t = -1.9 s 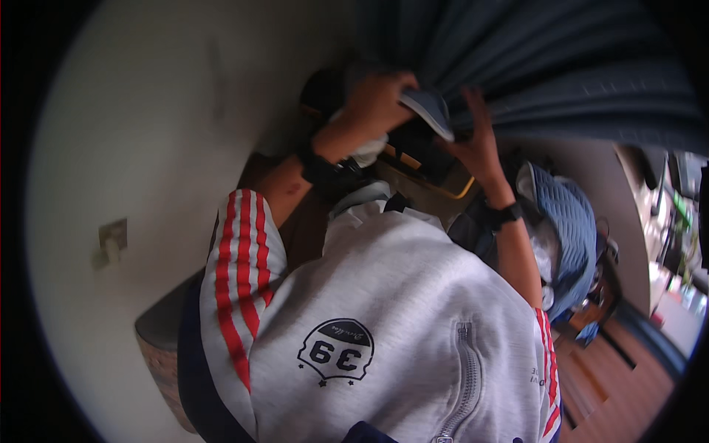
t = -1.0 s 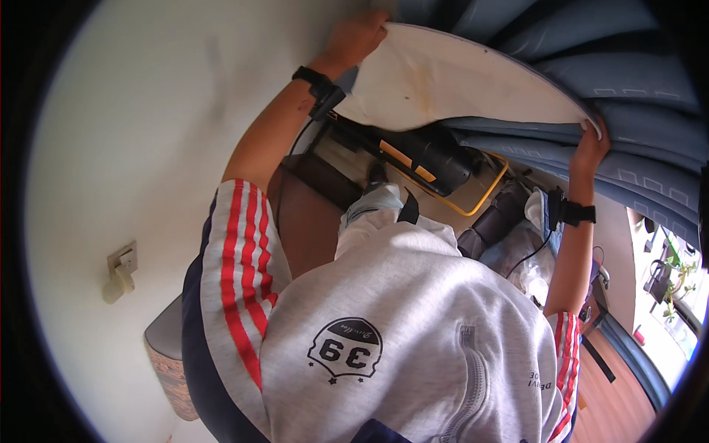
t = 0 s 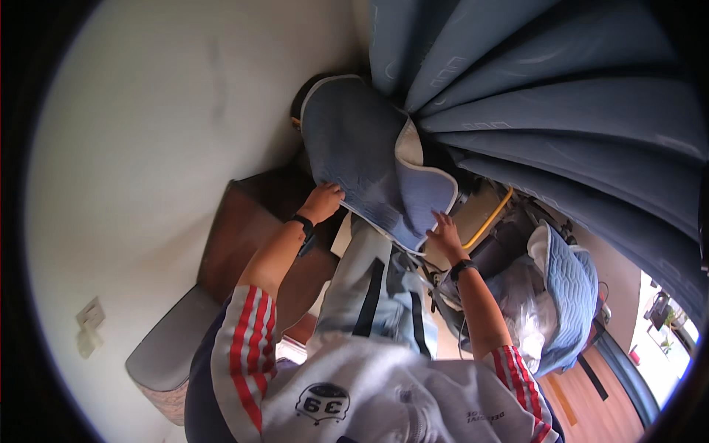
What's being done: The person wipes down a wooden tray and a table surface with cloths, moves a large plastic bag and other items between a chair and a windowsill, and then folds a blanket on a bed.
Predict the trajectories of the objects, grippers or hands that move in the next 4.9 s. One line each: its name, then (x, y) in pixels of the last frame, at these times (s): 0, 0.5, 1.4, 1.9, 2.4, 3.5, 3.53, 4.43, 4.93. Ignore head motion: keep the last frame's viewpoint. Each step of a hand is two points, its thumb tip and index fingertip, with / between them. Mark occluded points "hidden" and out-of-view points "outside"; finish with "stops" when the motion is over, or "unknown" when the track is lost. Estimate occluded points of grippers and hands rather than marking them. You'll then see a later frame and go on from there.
gray-blue quilted mat: (371, 161) (367, 139) (368, 140) (385, 145) (375, 143) (381, 150) (380, 151) (383, 158) (383, 158)
left hand: (334, 204)/(338, 200) (340, 128)/(334, 106) (346, 114)/(336, 95) (378, 109)/(368, 94) (368, 100)/(359, 85) (326, 108)/(323, 89) (326, 108)/(322, 89) (366, 137)/(366, 114) (431, 282)/(429, 273)
right hand: (424, 234)/(427, 212) (465, 189)/(470, 185) (441, 155)/(452, 159) (435, 134)/(437, 125) (430, 127)/(430, 120) (474, 173)/(472, 176) (476, 173)/(472, 179) (426, 201)/(436, 199) (523, 360)/(545, 366)

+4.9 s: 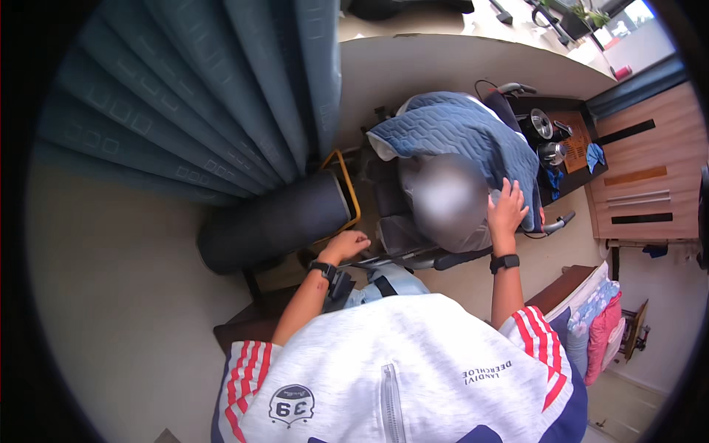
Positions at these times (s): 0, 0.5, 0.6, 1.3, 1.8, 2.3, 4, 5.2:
blue quilted mat: (460, 133) (455, 137) (460, 136) (462, 145) (333, 170) (281, 217) (293, 229) (271, 221)
left hand: (369, 243)/(366, 241) (392, 199)/(399, 182) (401, 181)/(410, 167) (390, 150)/(415, 121) (284, 211)/(271, 184) (232, 264)/(233, 254) (259, 191)/(258, 185) (229, 227)/(220, 221)
right hand: (488, 198)/(507, 178) (533, 192)/(530, 174) (540, 190)/(536, 172) (489, 147)/(508, 133) (345, 179)/(336, 168) (309, 188)/(299, 174) (311, 178)/(313, 166) (307, 199)/(300, 183)

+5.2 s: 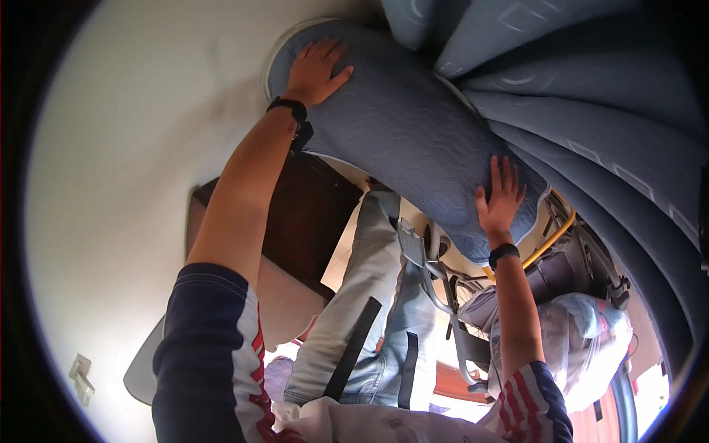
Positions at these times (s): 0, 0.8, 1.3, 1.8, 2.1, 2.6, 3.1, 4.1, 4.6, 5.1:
blue quilted mat: (410, 133) (379, 132) (405, 133) (403, 132) (400, 128) (395, 133) (402, 166) stops
left hand: (349, 69)/(346, 44) (275, 101)/(268, 98) (326, 80)/(309, 53) (346, 79)/(319, 48) (347, 85)/(319, 52) (345, 87)/(317, 55) (375, 156)/(389, 121) (530, 383)/(542, 366) (466, 378)/(473, 357) (459, 406)/(478, 381)
right hand: (481, 184)/(500, 158) (519, 226)/(509, 223) (492, 243)/(495, 253) (475, 118)/(468, 112) (459, 100)/(472, 86) (521, 174)/(524, 164) (422, 291)/(435, 270) unknown

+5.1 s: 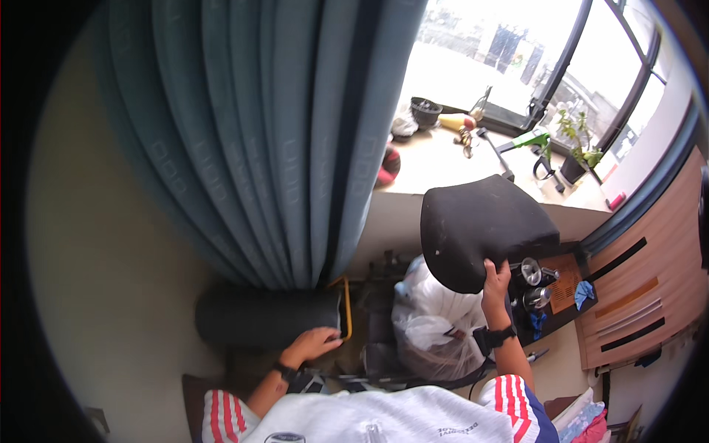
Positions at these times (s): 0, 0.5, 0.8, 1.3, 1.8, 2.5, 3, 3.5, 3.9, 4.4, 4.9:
black cushion: (485, 230) (313, 295) (245, 304) (220, 313) (226, 309) (226, 311) (229, 306) (229, 304) (216, 304) stops
left hand: (340, 343)/(339, 333) (281, 315)/(286, 307) (245, 345)/(237, 336) (209, 331)/(203, 336) (244, 320)/(229, 308) (226, 328)/(222, 339) (236, 328)/(227, 334) (233, 333)/(224, 337) (294, 355)/(290, 361) (387, 400)/(385, 397) (450, 394)/(447, 390)
right hand: (487, 259)/(489, 248) (344, 349)/(341, 337) (299, 343)/(297, 332) (250, 330)/(250, 322) (253, 313)/(252, 295) (245, 301)/(243, 276) (241, 307)/(235, 281) (246, 314)/(238, 295) (366, 400)/(373, 398) outside outside

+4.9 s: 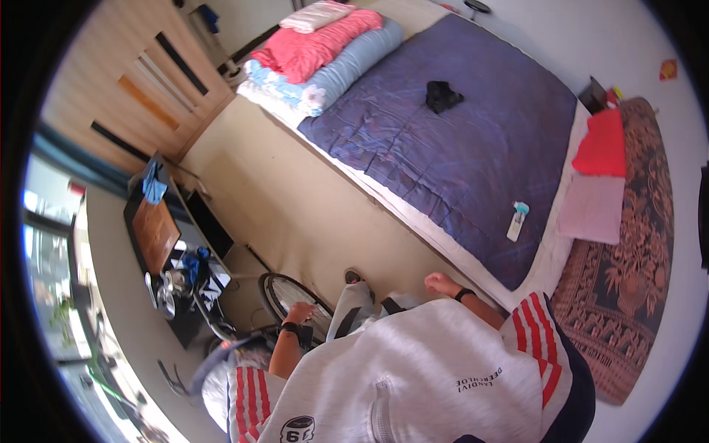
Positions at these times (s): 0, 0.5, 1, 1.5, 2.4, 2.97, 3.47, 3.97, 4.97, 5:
black cloth item: (442, 96) (442, 96) (442, 96) (459, 114) (322, 414) (234, 424) (223, 409) (246, 433) hidden hidden
left hand: (314, 306)/(313, 311) (334, 243)/(328, 246) (420, 147)/(420, 139) (444, 129)/(447, 132) (358, 385)/(348, 397) (275, 399)/(252, 417) (262, 388)/(244, 409) (378, 390)/(383, 404) (424, 213)/(419, 211) (433, 217)/(429, 213)
right hand: (424, 282)/(423, 284) (436, 301)/(436, 304) (450, 234)/(448, 234) (401, 259)/(395, 263) (304, 374)/(303, 385) (248, 384)/(217, 395) (249, 377)/(212, 376) (284, 401)/(265, 423) (468, 280)/(473, 282) (475, 270)/(480, 273)

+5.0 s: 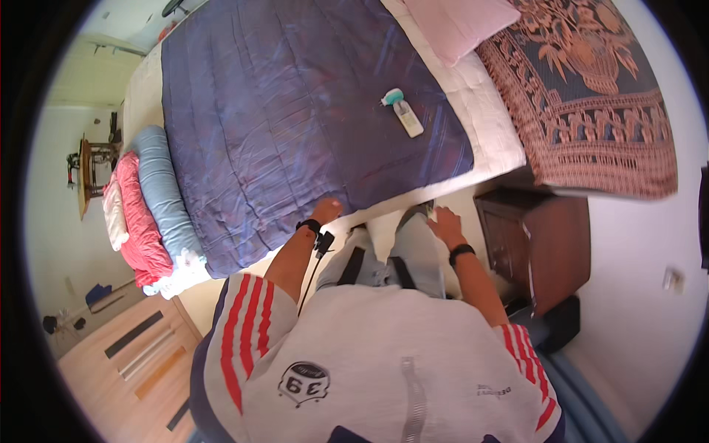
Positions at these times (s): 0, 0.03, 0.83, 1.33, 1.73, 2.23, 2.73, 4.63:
white remote control: (409, 120) (409, 120) (424, 155) (540, 242) (553, 238) (571, 221) (570, 220) hidden
small teal and white device: (393, 97) (393, 97) (416, 119) (544, 213) (573, 224) (593, 200) hidden hidden
purple blanket: (299, 116) (299, 116) (299, 116) (299, 116) (299, 116) (299, 116) (299, 116) (257, 99)
left hand: (339, 210)/(335, 211) (348, 203)/(343, 203) (412, 136)/(406, 136) (520, 225)/(525, 217) (555, 227)/(558, 216) (581, 205)/(577, 199) (532, 225)/(518, 221) (302, 223)/(302, 236)
right hand: (427, 221)/(435, 214) (424, 208)/(432, 200) (421, 164)/(424, 152) (535, 240)/(538, 244) (551, 238)/(555, 239) (572, 224)/(575, 227) (539, 241)/(540, 243) (472, 133)/(477, 123)

